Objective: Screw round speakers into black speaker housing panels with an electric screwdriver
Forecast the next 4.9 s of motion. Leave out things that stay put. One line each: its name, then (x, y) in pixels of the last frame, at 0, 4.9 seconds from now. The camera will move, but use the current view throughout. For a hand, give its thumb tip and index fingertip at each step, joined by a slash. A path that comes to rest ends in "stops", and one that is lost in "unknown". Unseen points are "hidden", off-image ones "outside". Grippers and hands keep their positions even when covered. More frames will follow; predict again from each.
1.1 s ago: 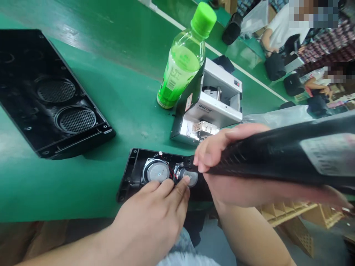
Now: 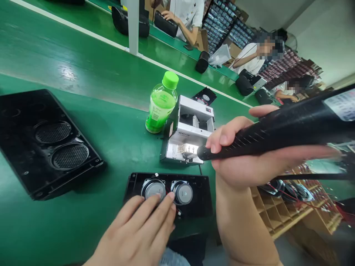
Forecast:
black electric screwdriver: (272, 132) (236, 231)
left hand: (166, 220)/(175, 211) (143, 214)/(144, 184)

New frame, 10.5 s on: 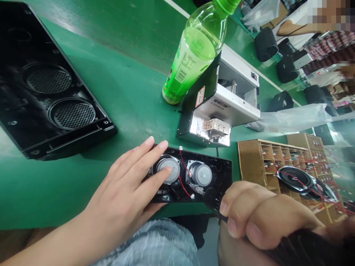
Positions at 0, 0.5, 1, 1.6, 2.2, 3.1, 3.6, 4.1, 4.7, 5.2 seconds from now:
black electric screwdriver: hidden hidden hidden hidden hidden (340, 234) (267, 238) (280, 260) hidden hidden
left hand: (161, 187)/(168, 172) (169, 187)/(182, 187) (169, 187)/(175, 200) (177, 182)/(176, 193) (189, 182)/(185, 188) (161, 187)/(162, 151) (162, 189)/(162, 152) (163, 192)/(163, 152) (160, 190)/(161, 151) (170, 209)/(162, 159)

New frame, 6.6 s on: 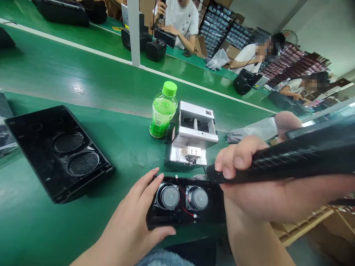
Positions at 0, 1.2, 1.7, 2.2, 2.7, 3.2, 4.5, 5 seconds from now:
black electric screwdriver: (286, 160) (262, 165) (251, 165) (248, 165) (250, 176) (276, 171) (287, 200) (259, 216)
left hand: (166, 219)/(160, 176) (165, 208)/(174, 193) (166, 208)/(174, 194) (167, 208)/(174, 193) (167, 206)/(172, 193) (168, 209)/(173, 194) (166, 205)/(176, 189) (167, 204)/(176, 193)

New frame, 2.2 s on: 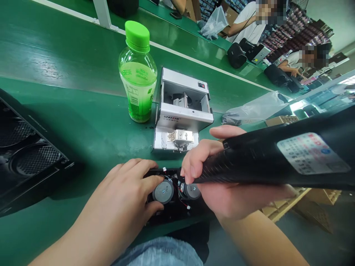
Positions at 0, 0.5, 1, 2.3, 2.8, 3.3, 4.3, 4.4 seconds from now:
black electric screwdriver: (263, 155) (267, 174) hidden hidden (276, 234) (236, 246) hidden hidden
left hand: (154, 200)/(162, 185) (155, 198)/(160, 184) (156, 202)/(161, 185) (154, 198)/(165, 179) (154, 197)/(164, 184) (157, 198)/(165, 184) (159, 199)/(171, 184) (159, 204)/(172, 184)

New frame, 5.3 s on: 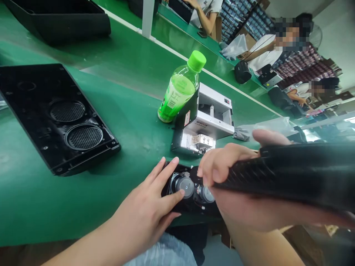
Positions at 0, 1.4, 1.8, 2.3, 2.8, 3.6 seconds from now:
black electric screwdriver: (272, 176) (255, 166) (320, 160) (306, 117) (302, 240) (222, 225)
left hand: (171, 206)/(183, 194) (178, 207)/(183, 195) (170, 204)/(180, 196) (168, 203)/(182, 186) (175, 210)/(171, 159) (179, 218)/(173, 159)

